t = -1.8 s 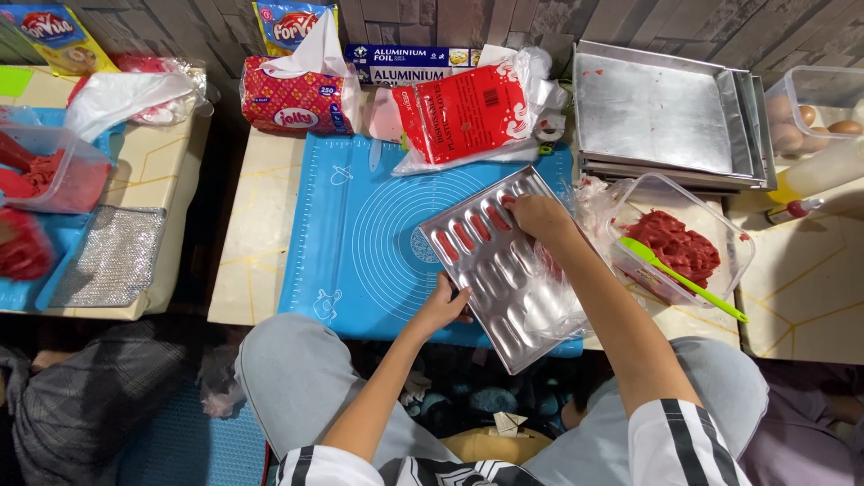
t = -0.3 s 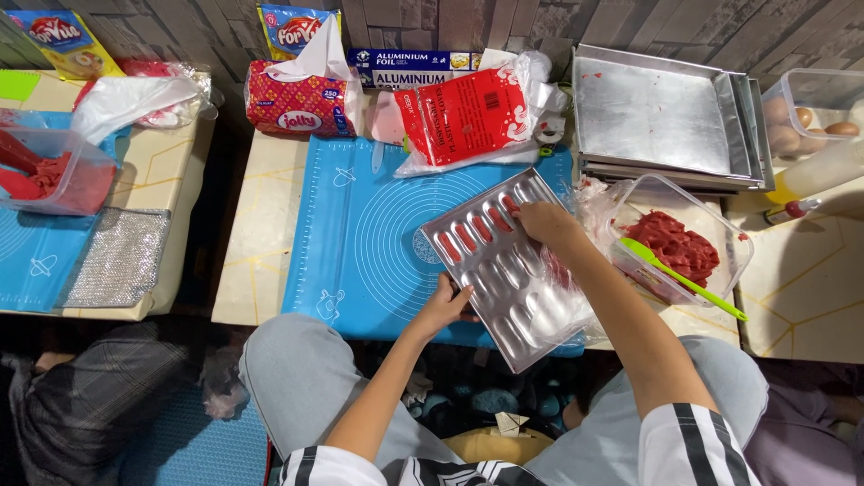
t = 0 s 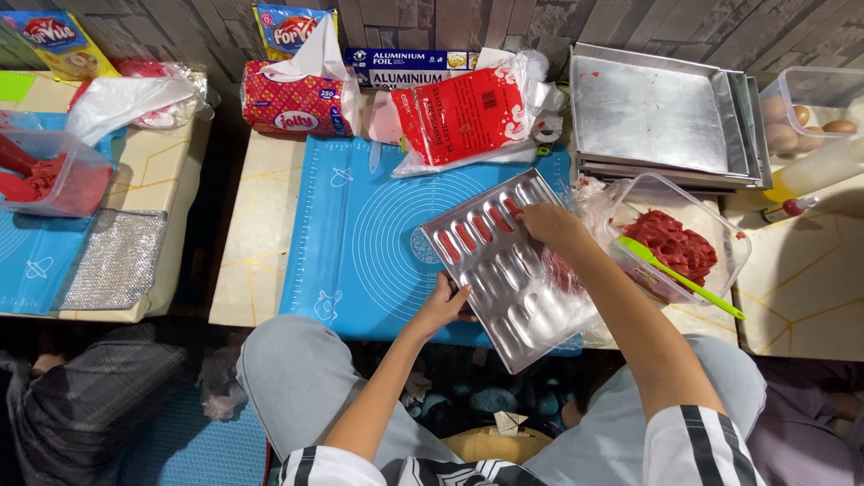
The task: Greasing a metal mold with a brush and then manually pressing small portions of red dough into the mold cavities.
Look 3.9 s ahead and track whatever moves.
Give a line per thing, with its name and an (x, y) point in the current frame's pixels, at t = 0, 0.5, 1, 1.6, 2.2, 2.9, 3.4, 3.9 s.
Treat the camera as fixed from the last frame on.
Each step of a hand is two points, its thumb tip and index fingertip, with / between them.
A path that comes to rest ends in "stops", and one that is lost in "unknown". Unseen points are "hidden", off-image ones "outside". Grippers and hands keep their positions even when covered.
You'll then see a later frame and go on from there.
right hand: (520, 212)/(533, 218) (519, 219)/(532, 222) (521, 219)/(532, 225) (523, 222)/(533, 228) (520, 224)/(528, 233) (517, 224)/(527, 231) (524, 227)/(536, 232) (533, 237)/(532, 220)

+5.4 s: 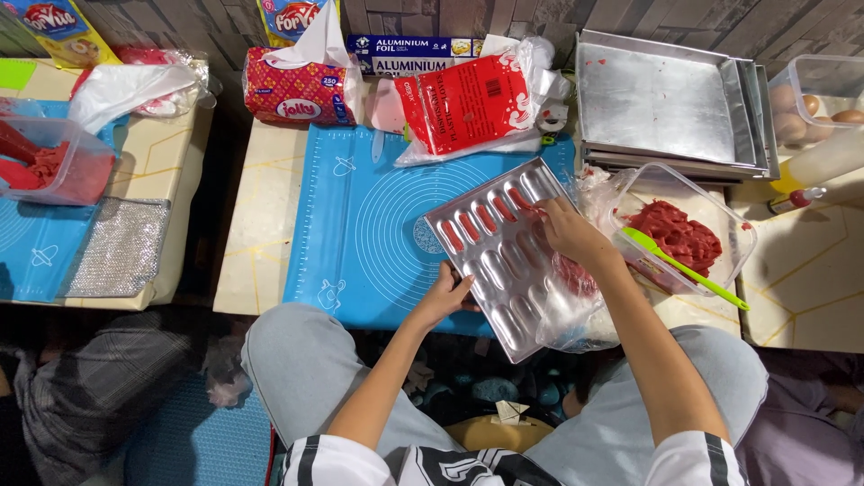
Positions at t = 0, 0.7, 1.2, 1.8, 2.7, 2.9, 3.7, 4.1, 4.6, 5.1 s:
metal mold tray with oval cavities: (522, 259) (525, 257) (520, 252) (524, 247) (527, 240) stops
clear piping bag of red dough: (571, 267) (575, 268) (575, 270) (602, 265) (544, 283) (530, 291) (533, 288) (531, 285) (536, 289) (538, 282)
left hand: (472, 273)/(465, 266) (473, 270)/(465, 264) (463, 263)/(451, 256) (509, 304)/(504, 276) (538, 320)/(536, 323) (528, 330)/(517, 344) (529, 324)/(527, 334) (525, 320)/(523, 329) (531, 327)/(526, 339) (532, 325)/(527, 338)
right hand: (546, 218)/(537, 206) (560, 259)/(570, 221) (561, 262)/(565, 252) (605, 224)/(599, 224) (539, 252)/(533, 261) (522, 258)/(510, 268) (537, 242)/(519, 267) (540, 243)/(526, 259) (554, 238)/(543, 265) (579, 224)/(530, 235)

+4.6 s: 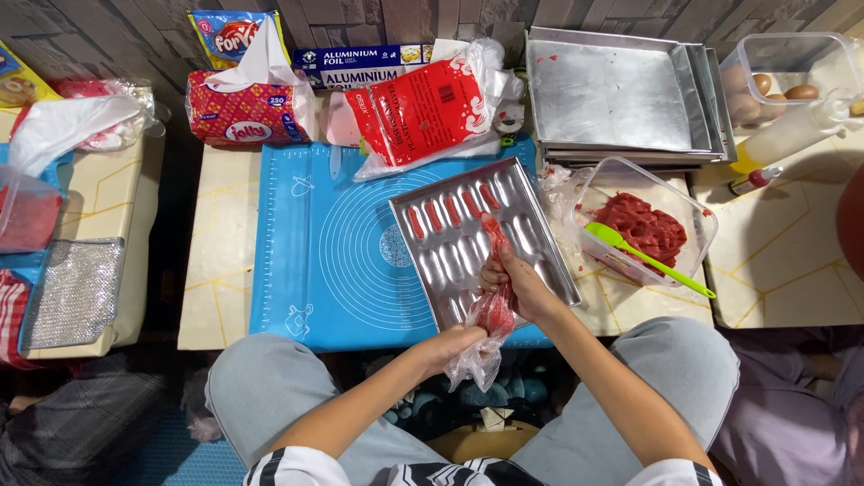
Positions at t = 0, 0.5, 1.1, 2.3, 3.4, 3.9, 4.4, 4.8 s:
clear piping bag of red dough: (495, 296) (496, 289) (495, 289) (499, 296) (502, 292) (502, 287) (518, 278) (522, 276)
left hand: (494, 336)/(492, 348) (494, 334)/(492, 347) (491, 334)/(488, 345) (491, 342)/(492, 351) (489, 341)/(490, 348) (489, 339)/(490, 342) (488, 316)/(482, 295) (429, 264)/(428, 241)
right hand: (508, 243)/(500, 271) (529, 226)/(483, 242) (508, 244)/(497, 245) (512, 239)/(506, 265) (510, 237)/(516, 256) (515, 234)/(511, 247) (550, 210)/(541, 233) (549, 212)/(534, 230)

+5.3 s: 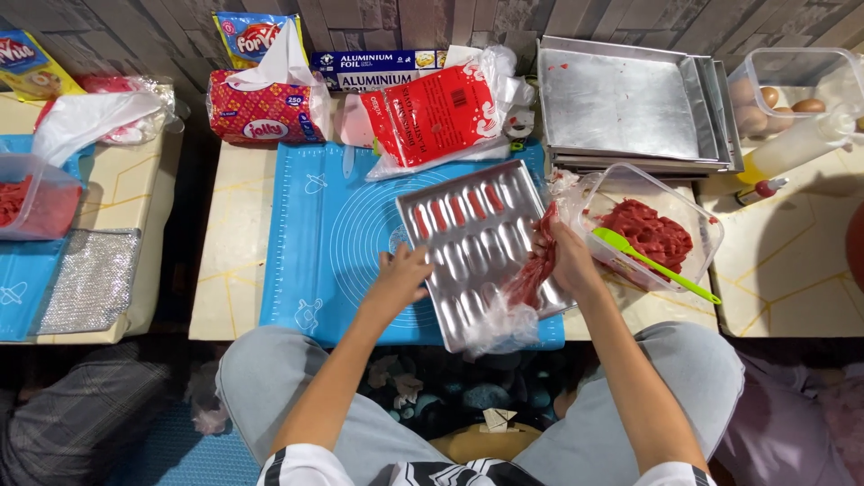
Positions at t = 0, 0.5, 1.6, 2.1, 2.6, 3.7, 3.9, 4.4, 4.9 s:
metal mold tray with oval cavities: (483, 254) (495, 282) (488, 282) (487, 282) (487, 283) (487, 282) (486, 282) (464, 282) (450, 291)
clear piping bag of red dough: (532, 273) (533, 280) (527, 278) (527, 278) (529, 277) (532, 270) (534, 263) (557, 247) (527, 213)
left hand: (425, 293)/(422, 282) (464, 352)/(475, 333) (464, 352)/(474, 341) (463, 351)/(475, 339) (462, 351)/(474, 339) (463, 352)/(475, 337) (458, 347)/(465, 334) (406, 326)/(419, 311) (371, 243)/(368, 236)
right hand: (556, 217)/(537, 223) (489, 219)/(512, 233) (481, 218)/(498, 217) (481, 220)/(494, 220) (485, 221)/(499, 225) (490, 222)/(512, 230) (489, 226)/(516, 229) (526, 199)/(547, 209) (500, 197)/(503, 168)

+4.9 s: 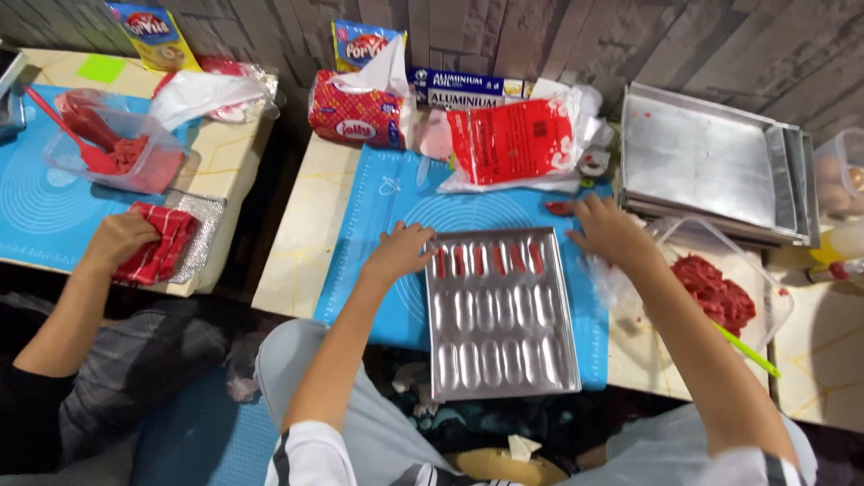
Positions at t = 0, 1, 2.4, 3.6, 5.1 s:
metal mold tray with oval cavities: (501, 312) (497, 304) (526, 306) (545, 271) (544, 281)
clear piping bag of red dough: (598, 251) (584, 193) stops
blue silicone spatula with clear handle: (423, 169) (443, 173) (575, 310) (490, 284) (502, 285)
left hand: (431, 250)/(429, 243) (428, 206)/(436, 213) (466, 296)/(453, 288) (488, 312)/(486, 284) (494, 316)/(491, 277)
right hand: (566, 231)/(576, 203) (586, 363)/(578, 347) (601, 337)/(571, 321) (516, 322)/(497, 284) (512, 322)/(506, 283)

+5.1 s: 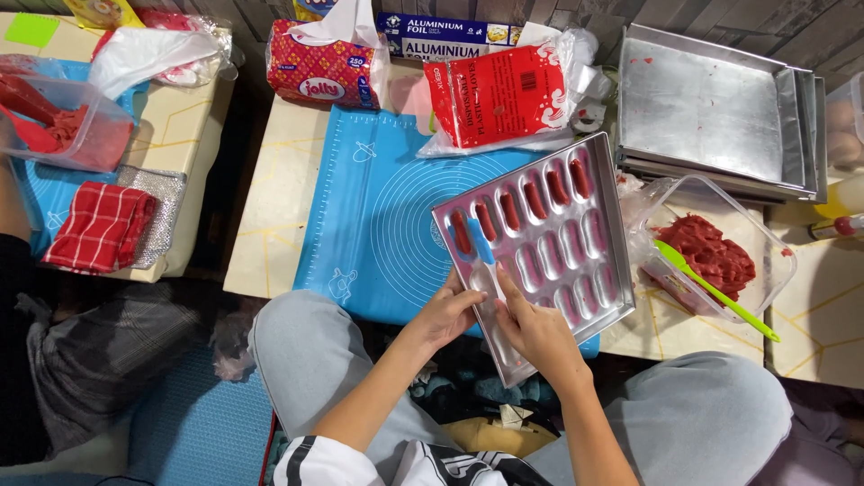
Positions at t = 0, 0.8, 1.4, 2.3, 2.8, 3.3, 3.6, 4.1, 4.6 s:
metal mold tray with oval cavities: (536, 257) (545, 281) (544, 279) (543, 275) (547, 279) (536, 281) (539, 283) (532, 279) (542, 291)
blue silicone spatula with clear handle: (491, 266) (502, 259) (485, 267) (493, 267) (491, 268) (507, 258) (491, 263) (504, 262) (577, 275)
left hand: (484, 297)/(480, 255) (482, 304)/(483, 260) (481, 304)/(484, 257) (489, 304)/(488, 263) (487, 308)/(490, 266) (480, 295)/(479, 250) (474, 292)/(474, 251) (473, 279)/(472, 245) (456, 262)/(479, 258)
right hand: (503, 304)/(496, 265) (511, 299)/(506, 258) (494, 307)/(490, 266) (502, 315)/(500, 265) (504, 313)/(501, 265) (516, 304)/(517, 265) (501, 309)/(501, 266) (513, 312)/(513, 272) (612, 323)/(612, 310)

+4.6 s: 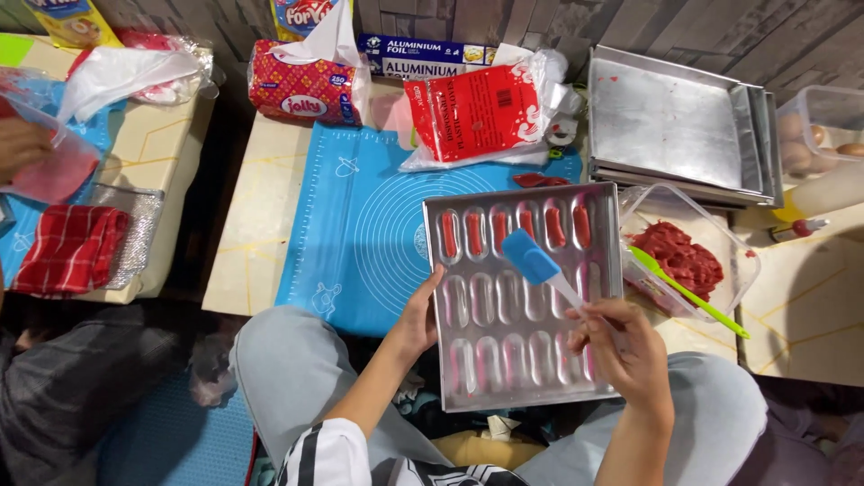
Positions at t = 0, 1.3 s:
blue silicone spatula with clear handle: (556, 279) (503, 324)
right hand: (591, 324)/(591, 311) (514, 363)/(515, 337)

